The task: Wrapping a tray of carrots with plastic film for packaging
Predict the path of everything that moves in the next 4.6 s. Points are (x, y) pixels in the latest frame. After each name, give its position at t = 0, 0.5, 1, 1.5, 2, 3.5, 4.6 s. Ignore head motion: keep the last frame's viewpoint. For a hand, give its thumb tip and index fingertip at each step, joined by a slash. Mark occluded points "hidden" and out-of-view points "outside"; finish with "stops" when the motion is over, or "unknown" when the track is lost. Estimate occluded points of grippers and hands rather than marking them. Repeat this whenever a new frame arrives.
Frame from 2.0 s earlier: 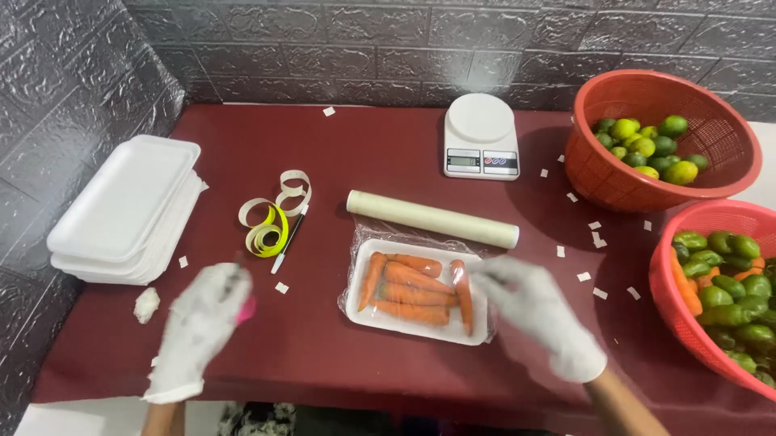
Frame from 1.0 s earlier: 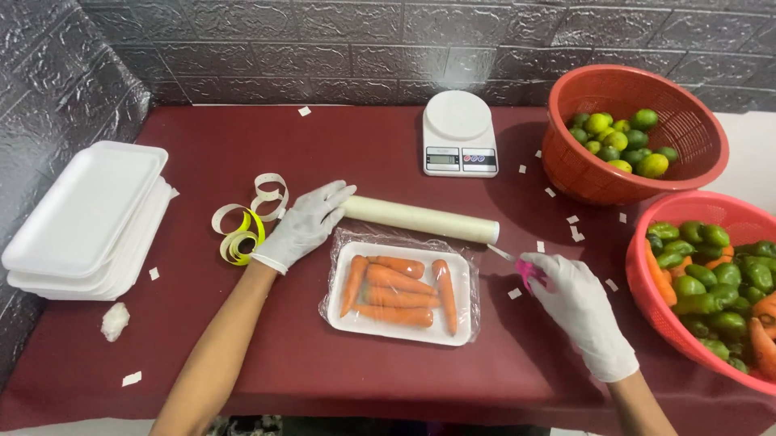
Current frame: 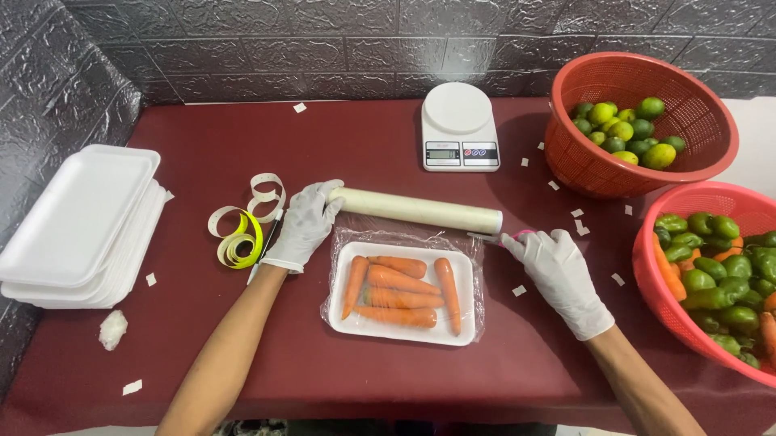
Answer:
pink-handled scissors: (501, 240) (492, 228) (477, 227) (453, 220) (431, 214) (351, 209) hidden
roll of plastic film: (416, 210) (417, 209) (418, 209) (414, 209) (412, 208) (416, 205) (392, 192)
left hand: (343, 200)/(341, 181) (343, 199)/(341, 182) (343, 199)/(340, 181) (344, 199)/(341, 181) (344, 199)/(341, 182) (323, 188)/(344, 182) (356, 213)/(355, 197)
right hand: (530, 249)/(512, 244) (510, 252)/(493, 234) (501, 246)/(485, 234) (472, 230)/(457, 224) (452, 223)/(448, 223) (371, 203)/(373, 212) (490, 239)/(492, 234)

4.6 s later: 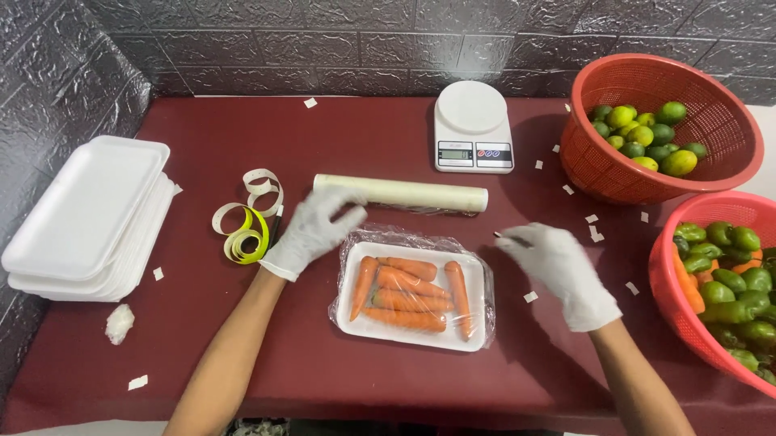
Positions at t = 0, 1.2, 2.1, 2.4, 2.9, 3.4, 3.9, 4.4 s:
white tray of carrots with plastic film: (411, 294) (411, 294) (411, 294) (416, 289) (416, 289) (411, 283) (403, 280) (391, 284)
left hand: (364, 212)/(364, 195) (373, 239)/(371, 218) (372, 239)/(372, 224) (369, 239)/(367, 222) (370, 239)/(368, 221) (362, 233)/(360, 215) (367, 246)/(369, 222) (352, 262)/(357, 242)
right hand: (501, 243)/(502, 237) (473, 252)/(475, 250) (458, 249)/(459, 248) (457, 244)/(460, 236) (473, 252)/(471, 242) (469, 238)/(466, 225) (455, 226)/(454, 213) (465, 278)/(468, 274)

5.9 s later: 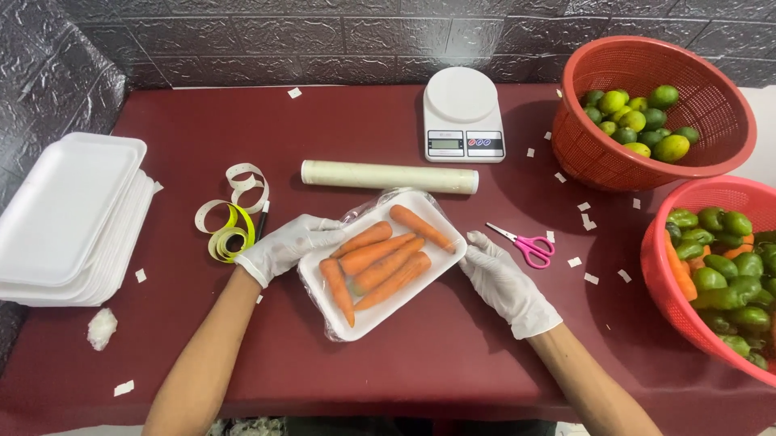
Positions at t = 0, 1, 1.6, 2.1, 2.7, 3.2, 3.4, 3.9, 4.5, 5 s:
white tray of carrots with plastic film: (381, 264) (385, 276) (397, 296) (397, 296) (400, 299) (406, 316) (407, 318) (415, 325) stops
left hand: (352, 236)/(360, 234) (360, 241)/(364, 239) (375, 251)/(375, 247) (370, 248)/(373, 243) (377, 252)/(379, 237) (395, 263)/(397, 244) (387, 274)/(385, 241) (356, 226)/(357, 219) (371, 248)/(375, 229) (379, 251)/(375, 229)
right hand: (462, 247)/(466, 234) (436, 239)/(441, 223) (430, 239)/(434, 238) (437, 236)/(440, 231) (445, 245)/(450, 239) (425, 276)/(419, 256) (415, 282)/(420, 271) (437, 295)/(440, 286) (382, 272)/(381, 257) (388, 262)/(389, 253)

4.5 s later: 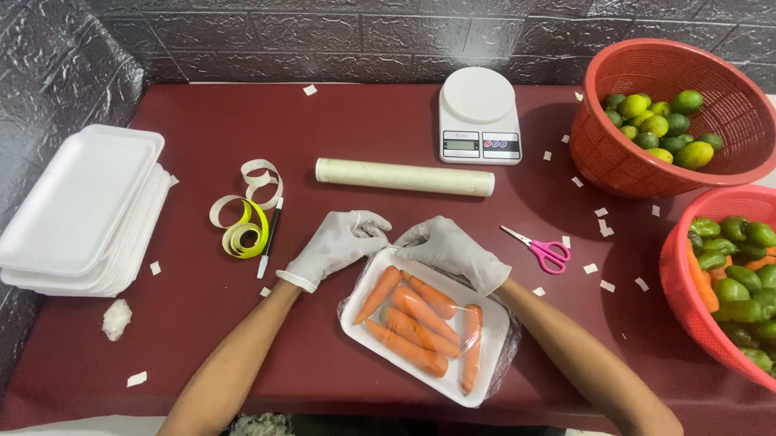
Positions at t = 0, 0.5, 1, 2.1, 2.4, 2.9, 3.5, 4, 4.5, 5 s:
white tray of carrots with plastic film: (424, 326) (424, 326) (426, 327) (442, 334) (450, 334) (443, 332) (420, 322) (425, 285) (371, 302) (375, 301)
left hand: (383, 247)/(388, 228) (391, 250)/(388, 227) (399, 238)/(394, 221) (408, 249)/(398, 229) (396, 263)/(399, 262) (407, 246)/(401, 236) (388, 213)/(390, 214) (404, 254)/(412, 237) (375, 247)/(389, 230) (377, 253)/(393, 239)
right hand: (394, 271)/(394, 256) (400, 261)/(401, 252) (387, 263)/(394, 255) (411, 253)/(415, 252) (424, 250)/(427, 247) (426, 256)/(424, 252) (427, 247)/(429, 244) (458, 220)/(461, 221) (448, 238)/(436, 239) (430, 260)/(426, 249)

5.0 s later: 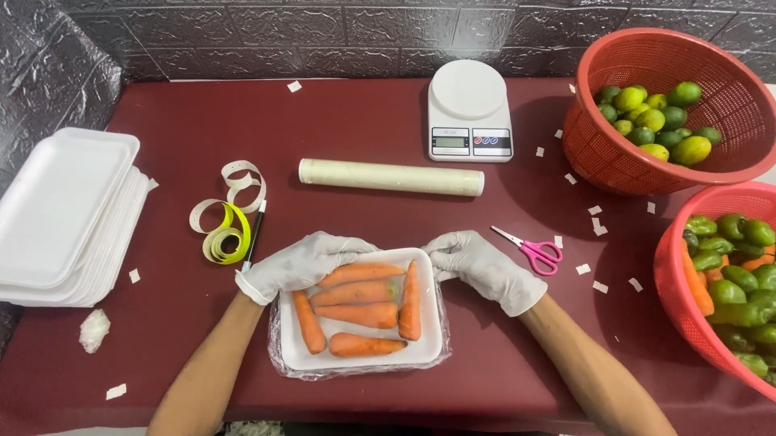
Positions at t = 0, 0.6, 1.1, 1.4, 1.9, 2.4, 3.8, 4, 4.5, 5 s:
white tray of carrots with plastic film: (360, 309) (358, 312) (354, 319) (393, 280) (392, 248) (384, 238) (392, 234) stops
left hand: (361, 260)/(379, 243) (362, 262)/(383, 248) (370, 249)/(392, 239) (366, 318)/(383, 214) (384, 270)/(374, 203) (383, 260)/(374, 205) (390, 240)/(385, 210) (389, 240)/(385, 212) (385, 238)/(386, 212) (390, 233)/(388, 209)
right hand: (418, 265)/(414, 253) (408, 269)/(405, 243) (421, 277)/(417, 273) (461, 239)/(454, 236) (454, 235)/(452, 229) (435, 246)/(439, 240) (425, 254)/(432, 257) (429, 255)/(477, 201) (432, 260)/(439, 247) (464, 220)/(462, 233)

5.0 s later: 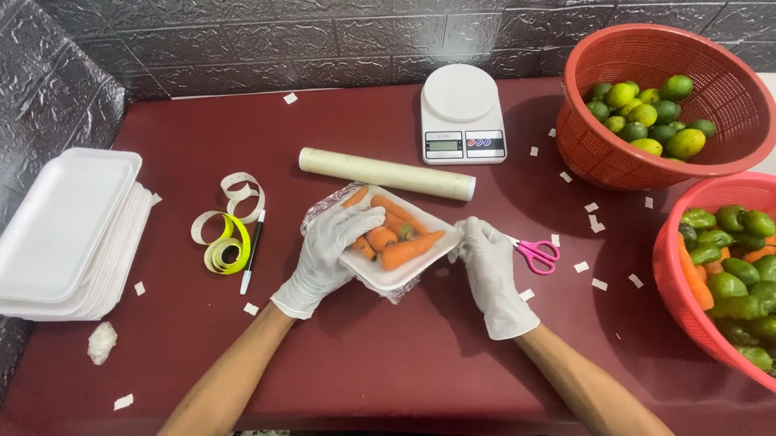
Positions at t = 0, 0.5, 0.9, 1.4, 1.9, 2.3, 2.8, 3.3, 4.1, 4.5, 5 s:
white tray of carrots with plastic film: (388, 240) (388, 234) (388, 233) (389, 236) (384, 230) (377, 225) (379, 228) (381, 230) (375, 232) (368, 225) (367, 229)
left hand: (382, 238)/(378, 215) (385, 234)/(379, 212) (385, 233)/(380, 211) (386, 240)/(380, 215) (379, 231)/(376, 209) (374, 227)/(374, 205) (377, 228)/(378, 209) (378, 231)/(383, 216) (377, 234)/(388, 215) (366, 228)/(377, 205) (366, 230)/(377, 208)
right hand: (456, 223)/(455, 236) (408, 267)/(411, 275) (402, 264)/(409, 270) (416, 265)/(424, 246) (436, 249)/(463, 224) (412, 276)/(407, 284) (398, 275)/(407, 276) (405, 267)/(436, 235) (415, 273)/(427, 245) (408, 263)/(412, 279) (402, 268)/(412, 268)

